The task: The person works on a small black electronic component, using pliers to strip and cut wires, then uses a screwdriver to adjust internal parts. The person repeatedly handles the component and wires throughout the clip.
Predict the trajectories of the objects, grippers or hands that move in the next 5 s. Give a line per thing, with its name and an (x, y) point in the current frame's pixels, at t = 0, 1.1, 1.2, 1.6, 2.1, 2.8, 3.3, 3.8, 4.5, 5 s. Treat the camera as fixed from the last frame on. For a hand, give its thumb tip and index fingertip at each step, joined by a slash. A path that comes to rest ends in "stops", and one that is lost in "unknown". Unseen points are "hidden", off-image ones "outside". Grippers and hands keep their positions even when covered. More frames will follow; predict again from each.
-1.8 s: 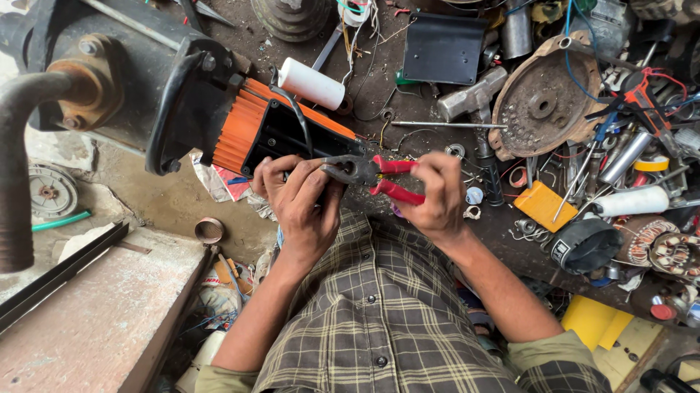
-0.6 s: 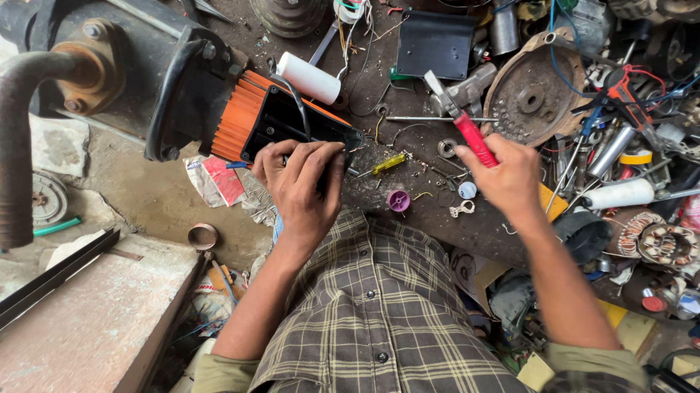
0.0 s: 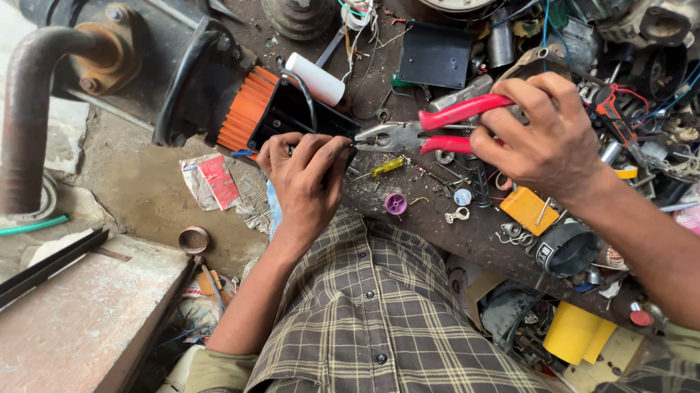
red-handled pliers: (427, 131) (453, 102) (435, 123) (434, 137) (432, 165) stops
small black electrical component: (341, 158) (336, 165) (340, 164) (339, 163) (306, 149) (307, 147) (317, 142) (318, 128) (310, 145) (297, 137)
thin white wires: (357, 143) (354, 153) (357, 154) (362, 160) (347, 157) (330, 165) (339, 164) (340, 155) (333, 162) (349, 155)
left hand: (346, 151)/(345, 141) (353, 167)/(344, 138) (348, 173)/(344, 136) (335, 168)/(344, 144) (300, 160)/(302, 127) (295, 149)/(304, 121) (299, 139)/(312, 113) (309, 133)/(322, 110) (298, 148)/(317, 130) (290, 133)/(303, 120)
right hand: (481, 127)/(492, 131) (445, 139)/(474, 149) (431, 152)/(455, 157) (384, 175)/(395, 162) (352, 146)/(368, 134) (336, 151)/(342, 145) (338, 153)/(349, 150) (338, 150)/(343, 146) (336, 160)/(344, 156) (527, 140)/(530, 124)

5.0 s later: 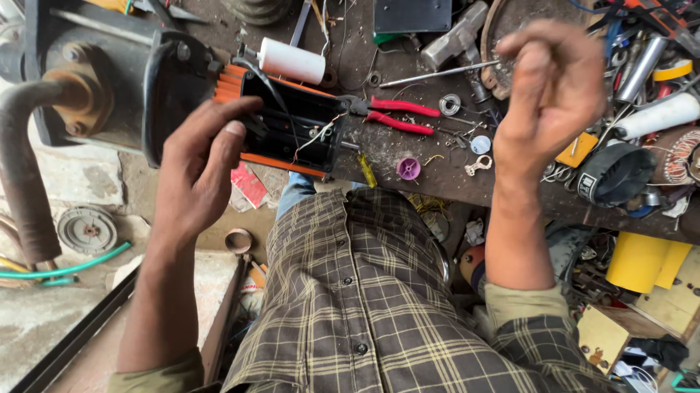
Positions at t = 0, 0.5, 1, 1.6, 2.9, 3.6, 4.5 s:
red-handled pliers: (383, 112) (383, 112) (383, 112) (393, 104) (424, 71) (403, 131) (403, 131)
small black electrical component: (252, 127) (257, 122) (269, 115) (274, 120) (262, 131) (260, 142) (308, 138)
purple plastic cap: (408, 168) (404, 166) (431, 176) (394, 151) (413, 144) stops
thin white wires: (317, 135) (317, 135) (317, 135) (317, 135) (317, 135) (301, 147) hidden
left hand: (240, 125)/(253, 106) (236, 123)/(245, 99) (252, 117)/(259, 93) (262, 125)/(263, 99) (248, 131)/(255, 108) (277, 155)/(265, 118) (302, 149)/(299, 135)
right hand: (523, 53)/(524, 31) (392, 189)/(391, 166) (424, 183)/(430, 167) (386, 135)/(397, 118) (426, 91)/(440, 86) (312, 145)/(307, 128) (306, 146)/(295, 116)

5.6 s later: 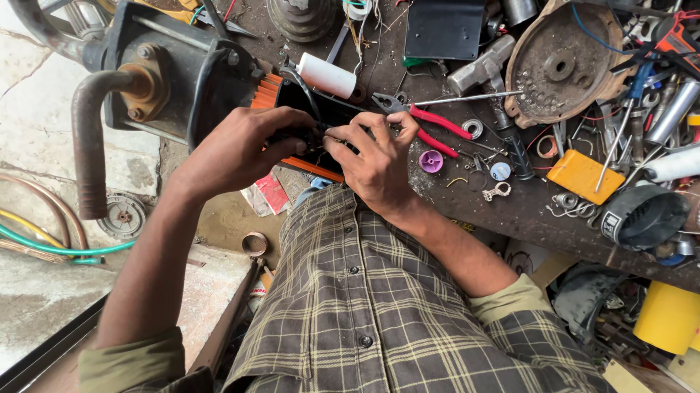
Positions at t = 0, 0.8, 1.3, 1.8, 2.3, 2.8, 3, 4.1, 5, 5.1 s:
small black electrical component: (306, 138) (311, 140) (312, 137) (307, 142) (309, 142) (308, 140) (312, 141) (318, 147) stops
thin white wires: (326, 134) hidden hidden hidden hidden hidden hidden (333, 145) (339, 132) (346, 127)
left hand: (300, 148)/(310, 123) (305, 140)/(311, 123) (301, 146)/(316, 119) (296, 146)/(309, 127) (296, 146)/(311, 125) (294, 150)/(312, 127) (303, 148)/(316, 124) (308, 157)/(326, 129) (310, 161)/(325, 133) (310, 162)/(324, 136)
right hand: (334, 144)/(330, 140) (334, 140)/(328, 134) (333, 149)/(328, 143) (330, 149)/(326, 142) (331, 149)/(325, 142) (327, 148)/(325, 141) (329, 147)/(327, 141) (332, 147)/(346, 155) (334, 146)/(339, 140) (335, 147)/(342, 140)

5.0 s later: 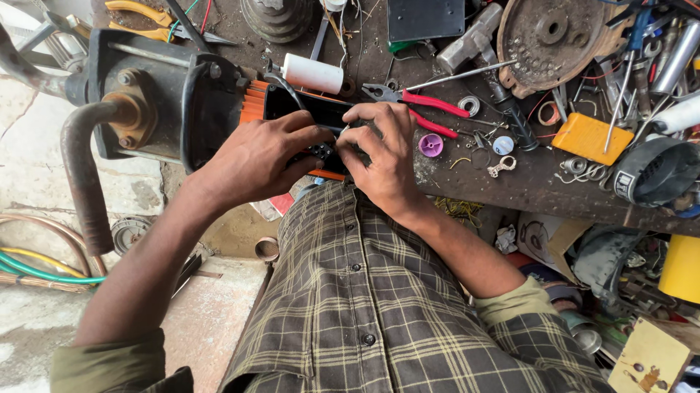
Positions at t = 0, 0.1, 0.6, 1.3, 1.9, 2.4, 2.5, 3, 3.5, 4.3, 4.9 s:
small black electrical component: (320, 151) (324, 153) (330, 158) (336, 161) stops
small yellow screwdriver: hidden hidden (377, 165) (374, 172) (390, 177) (349, 163) (350, 162) (357, 159) (353, 160) (354, 158) hidden
left hand: (318, 165)/(328, 135) (318, 167)/(328, 139) (323, 168)/(332, 146) (342, 174)/(339, 147) (346, 173)/(342, 143) (339, 172)/(339, 142) (339, 171)/(339, 142) (340, 171)/(337, 141) (338, 172)/(338, 144) stops
right hand: (339, 147)/(343, 140) (341, 148)/(347, 139) (373, 173)/(384, 157) (378, 187)/(372, 163) (385, 184)/(369, 165) (372, 177)/(373, 165) (373, 177)/(372, 162) (361, 175)/(382, 162) (354, 172)/(380, 164) (357, 170)/(394, 162) (368, 167)/(369, 155)

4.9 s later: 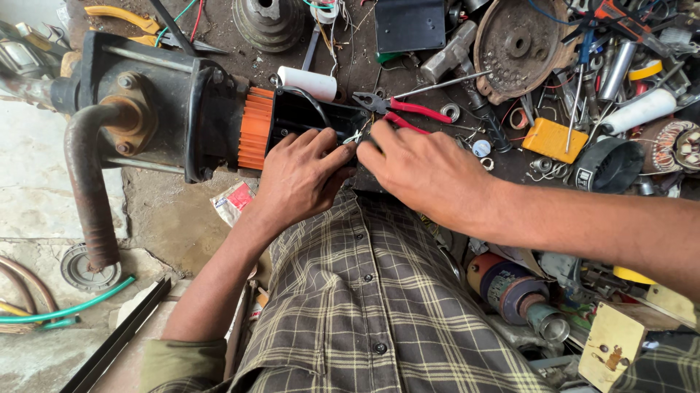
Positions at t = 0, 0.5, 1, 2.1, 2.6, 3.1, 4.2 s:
right hand: (385, 165)/(386, 154) (381, 170)/(393, 160) (386, 166)/(398, 160) (387, 170)/(390, 162) (381, 172)/(377, 161) (384, 173)/(386, 160) (384, 182)/(376, 166)

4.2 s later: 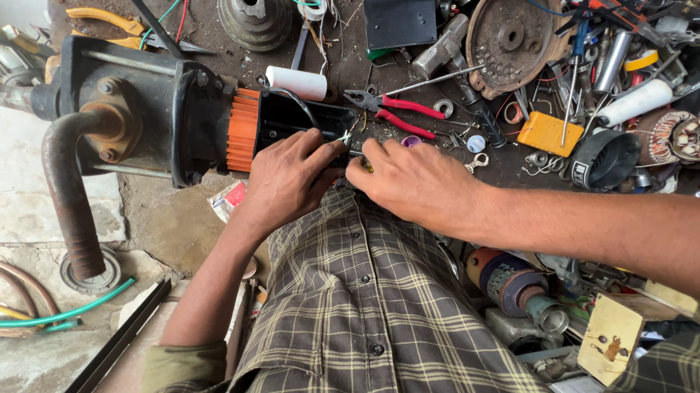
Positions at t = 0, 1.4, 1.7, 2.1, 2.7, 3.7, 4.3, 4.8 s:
small black electrical component: (339, 160) (339, 162) (338, 162) (320, 155) (304, 146) (350, 148) (349, 142) (347, 138)
small yellow screwdriver: (365, 163) (352, 156) (355, 155) (406, 150) (396, 143) (388, 135) (383, 137) (378, 138)
thin white wires: (347, 135) (347, 135) (347, 135) (347, 135) (347, 135) (362, 128) (352, 131) (352, 123)
left hand: (341, 175)/(338, 145) (340, 176)/(338, 146) (339, 176)/(338, 146) (319, 170)/(326, 138) (294, 155)/(296, 137) (342, 152)/(347, 134) (347, 151)/(345, 129) (345, 138)/(341, 123)
right hand: (378, 181)/(370, 164) (355, 166)/(375, 162) (355, 162)/(383, 168) (391, 154)/(390, 142) (382, 144)/(384, 128) (366, 137)/(365, 119) (352, 126)/(359, 116) (365, 123)/(361, 109)

